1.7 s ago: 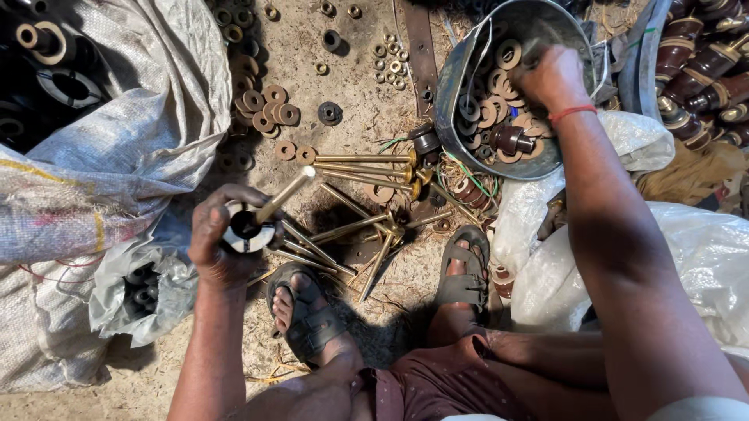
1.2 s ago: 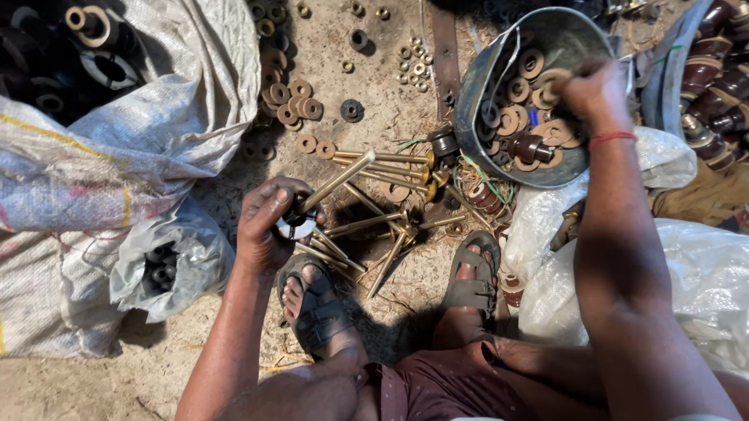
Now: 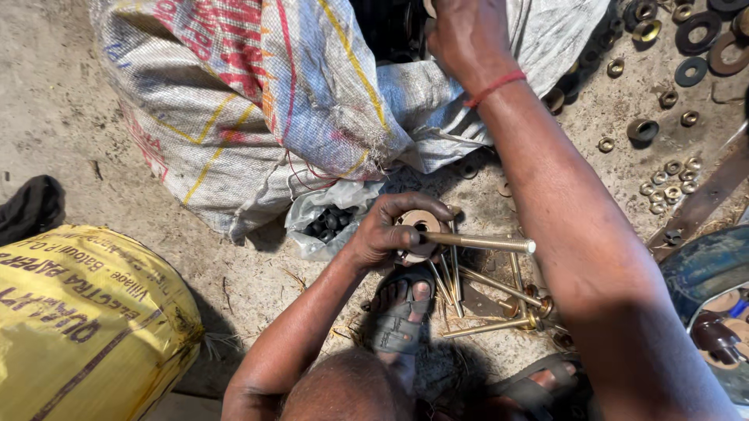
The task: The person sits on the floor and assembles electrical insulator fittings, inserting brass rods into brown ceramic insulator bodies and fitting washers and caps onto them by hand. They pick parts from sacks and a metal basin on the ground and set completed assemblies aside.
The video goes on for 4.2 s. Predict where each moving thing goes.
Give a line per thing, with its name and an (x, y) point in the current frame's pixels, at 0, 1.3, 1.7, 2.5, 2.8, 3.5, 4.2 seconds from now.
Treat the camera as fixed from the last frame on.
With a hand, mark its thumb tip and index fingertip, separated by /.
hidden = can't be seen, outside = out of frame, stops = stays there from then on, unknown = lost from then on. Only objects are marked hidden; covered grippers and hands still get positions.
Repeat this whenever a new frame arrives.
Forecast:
brass rod: (474, 242) (582, 234) (574, 241) (505, 209) (516, 232) (530, 269) (502, 222)
dark ceramic insulator collar: hidden (470, 272) hidden hidden hidden hidden (429, 259)
large cork washer: (418, 234) (484, 266) hidden hidden hidden hidden (435, 253)
dark brown ceramic insulator: hidden (530, 256) (503, 245) (455, 222) (464, 234) (484, 265) (456, 239)
small cork washer: hidden hidden hidden (555, 196) (566, 241) (507, 268) (479, 232)
left hand: (413, 234)/(444, 213) (493, 218)/(515, 251) (503, 229)/(503, 214) (450, 211)/(451, 211) (459, 231)/(458, 220) (479, 257)/(475, 245) (440, 224)/(449, 230)

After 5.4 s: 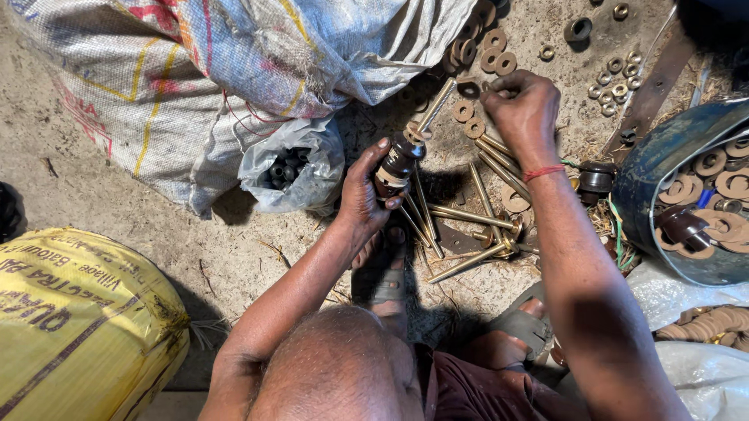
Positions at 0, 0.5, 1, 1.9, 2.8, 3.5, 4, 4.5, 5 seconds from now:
brass rod: (434, 108) (464, 120) (452, 93) hidden (496, 175) (526, 209) (494, 162) (472, 122) (490, 108)
dark ceramic insulator collar: (387, 187) (407, 186) (400, 176) hidden hidden hidden hidden (400, 181) (409, 180)
large cork washer: (392, 178) (397, 172) (402, 167) hidden hidden hidden hidden (405, 174) (415, 173)
dark brown ceramic insulator: (403, 156) (424, 162) (414, 145) (396, 175) (441, 180) (469, 207) (436, 178) (421, 157) (431, 154)
small cork washer: (417, 133) (443, 141) (427, 125) hidden (459, 179) (486, 207) (453, 172) (438, 144) (449, 139)
black rubber cap: hidden hidden hidden (407, 144) (534, 172) (500, 208) (466, 169) (450, 138) (461, 129)
metal sleeve cap: (577, 29) (577, 29) (577, 29) (577, 29) (577, 29) (577, 29) (577, 29) (583, 41) (477, 117)
left hand: (382, 143)/(396, 152) (405, 146)/(417, 152) (394, 137)/(409, 144) (384, 150)/(398, 151) (428, 173)/(425, 165) (459, 204)/(450, 185) (422, 165)/(426, 163) (404, 143)/(411, 152) (415, 138)/(422, 151)
right hand: (491, 94)/(495, 84) (497, 104)/(490, 86) (440, 123)/(432, 111) (409, 154)/(410, 132) (547, 187)/(541, 158) (502, 218)/(495, 200) (559, 113)/(537, 114) (562, 43)/(563, 28) (480, 114)/(488, 93)

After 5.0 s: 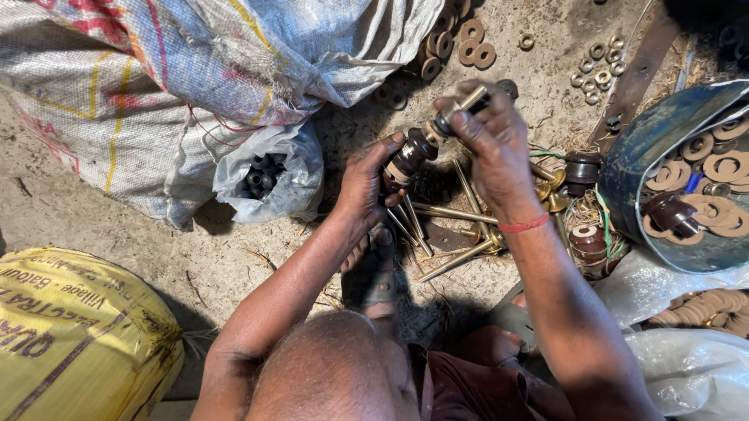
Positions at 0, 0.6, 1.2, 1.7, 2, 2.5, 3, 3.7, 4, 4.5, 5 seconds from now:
brass rod: (470, 102) (464, 108) (474, 112) (467, 113) (475, 117) (437, 90) (428, 85) (472, 136) (477, 144) (482, 143) (462, 144)
dark ceramic insulator collar: (392, 180) (380, 183) (387, 181) (383, 180) (387, 181) (366, 173) (358, 172) (379, 179) (376, 179) (370, 181) (365, 182)
large cork washer: (398, 173) (387, 175) (394, 174) (390, 173) (395, 174) (371, 166) (364, 163) hidden hidden hidden (373, 177)
dark brown ceramic insulator: (413, 152) (403, 154) (411, 155) (406, 154) (411, 156) (383, 147) (373, 144) (402, 160) (407, 164) (409, 162) (388, 166)
small cork washer: (431, 136) (422, 136) (430, 139) (425, 138) (432, 140) (401, 127) (389, 127) (425, 151) (430, 155) (433, 155) hidden
black rubber cap: (442, 125) (430, 132) (440, 132) (435, 133) (442, 136) (410, 117) (400, 116) (435, 149) (442, 153) (444, 153) (414, 154)
metal sleeve cap: (456, 115) (444, 123) (454, 125) (449, 126) (455, 130) (422, 107) (413, 105) (452, 147) (458, 152) (460, 152) (436, 150)
small brass nut: hidden hidden hidden hidden (563, 75) (498, 126) (495, 130) (488, 135) (494, 142) stops
left hand: (395, 137)/(404, 149) (383, 141)/(390, 150) (392, 141)/(399, 146) (387, 142)/(395, 146) (391, 144)/(398, 146) (365, 135)/(376, 139) (352, 133)/(366, 134) (384, 150)/(390, 149) (394, 151)/(396, 151) (394, 151)/(399, 148) (374, 153)/(379, 147)
right hand: (459, 111)/(467, 87) (623, 54)/(612, 38) (609, 36)/(611, 32) (599, 59)/(601, 47) (570, 73)/(578, 56) (493, 134)/(489, 123) (417, 151)/(416, 133) (494, 148)/(494, 127) (496, 133)/(494, 134) (512, 125)/(510, 113) (491, 158)/(488, 134)

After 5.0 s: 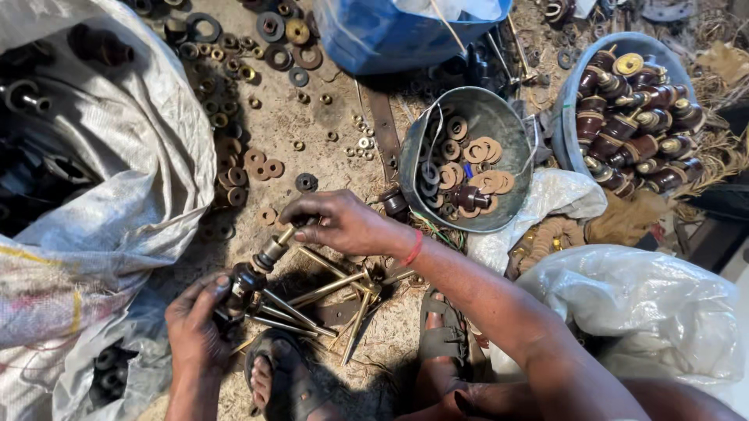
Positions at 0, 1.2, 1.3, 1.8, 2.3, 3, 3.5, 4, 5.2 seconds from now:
brass rod: (284, 236) (303, 271) (307, 270) (310, 266) (310, 271) (316, 278) (309, 280) (307, 280) hidden
dark ceramic insulator collar: (229, 310) (263, 355) (266, 356) (276, 356) hidden hidden hidden hidden hidden
large cork washer: (235, 301) (273, 342) (275, 343) hidden hidden hidden hidden hidden hidden
dark brown ceramic insulator: (245, 284) (282, 323) (284, 325) (290, 330) hidden hidden hidden hidden hidden
metal sleeve cap: (273, 250) (302, 269) (303, 273) hidden hidden hidden hidden hidden hidden
small brass nut: (291, 227) (303, 257) (305, 263) (311, 262) (308, 270) hidden hidden hidden hidden
left hand: (223, 282)/(229, 273) (294, 271)/(315, 251) (309, 276)/(325, 268) (313, 272)/(324, 274) (314, 280)/(314, 265) (320, 283)/(320, 270) (307, 286)/(306, 274) (304, 286)/(301, 274) (277, 266)/(267, 249)
right hand: (292, 238)/(287, 222) (311, 260)/(290, 246) (319, 266)/(297, 254) (325, 265)/(316, 254) (310, 273)/(312, 261) (312, 269)/(316, 262) (301, 270)/(319, 261) (300, 277)/(313, 265) unknown

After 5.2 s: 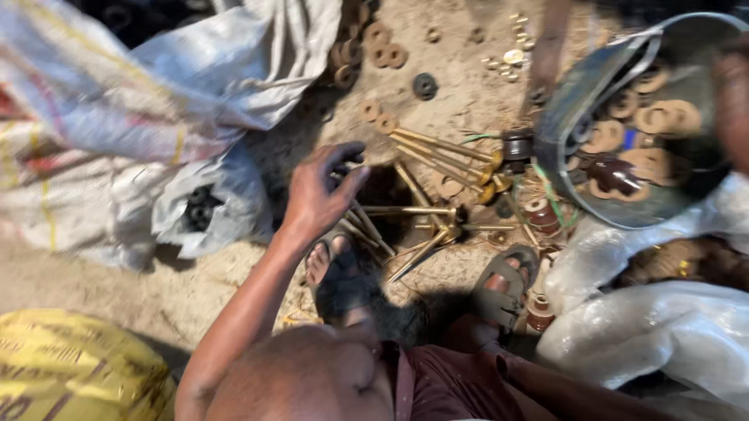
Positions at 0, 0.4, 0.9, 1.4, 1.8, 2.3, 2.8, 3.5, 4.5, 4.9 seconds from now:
brass rod: hidden (424, 136) (437, 125) (402, 150) (369, 179) (386, 205) (421, 197) (426, 162) (331, 165) (343, 107)
large cork washer: hidden hidden hidden hidden hidden hidden hidden (609, 53) (281, 188) (314, 169)
left hand: (364, 171)/(360, 149) (360, 165)/(360, 149) (356, 140)/(389, 136) (343, 170)/(359, 155) (345, 167)/(352, 183) (374, 182)/(371, 199) (401, 236)/(401, 228) (389, 184)/(401, 199) (266, 181)/(302, 176) (307, 145)/(316, 165)

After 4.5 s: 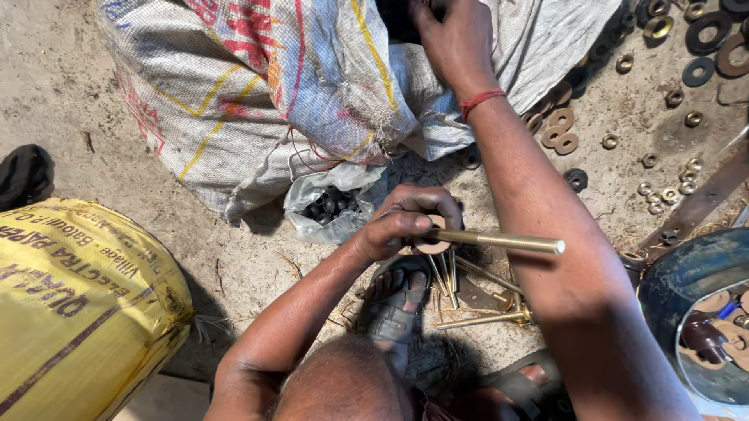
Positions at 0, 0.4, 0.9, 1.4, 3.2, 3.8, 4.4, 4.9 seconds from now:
brass rod: (494, 240) (508, 178) (453, 247) (521, 244) (494, 213) (547, 215) (543, 238) (540, 232)
large cork washer: (431, 234) (448, 217) hidden hidden hidden hidden hidden hidden
dark ceramic insulator collar: hidden (569, 133) (472, 250) (476, 257) (426, 225) (461, 235) stops
large cork washer: hidden hidden hidden (747, 294) (438, 221) (478, 231) stops
reddish-brown ceramic insulator: hidden hidden hidden hidden hidden (696, 211) (688, 256) (715, 260)
left hand: (428, 226)/(449, 227) (456, 195)/(449, 212) (455, 214)/(495, 228) (487, 237)/(502, 241) (415, 220)/(467, 206) (450, 203)/(509, 205) (472, 211)/(503, 220) (471, 207)/(500, 218)
right hand: outside (612, 131)/(598, 109) (589, 355)/(649, 291) outside unknown

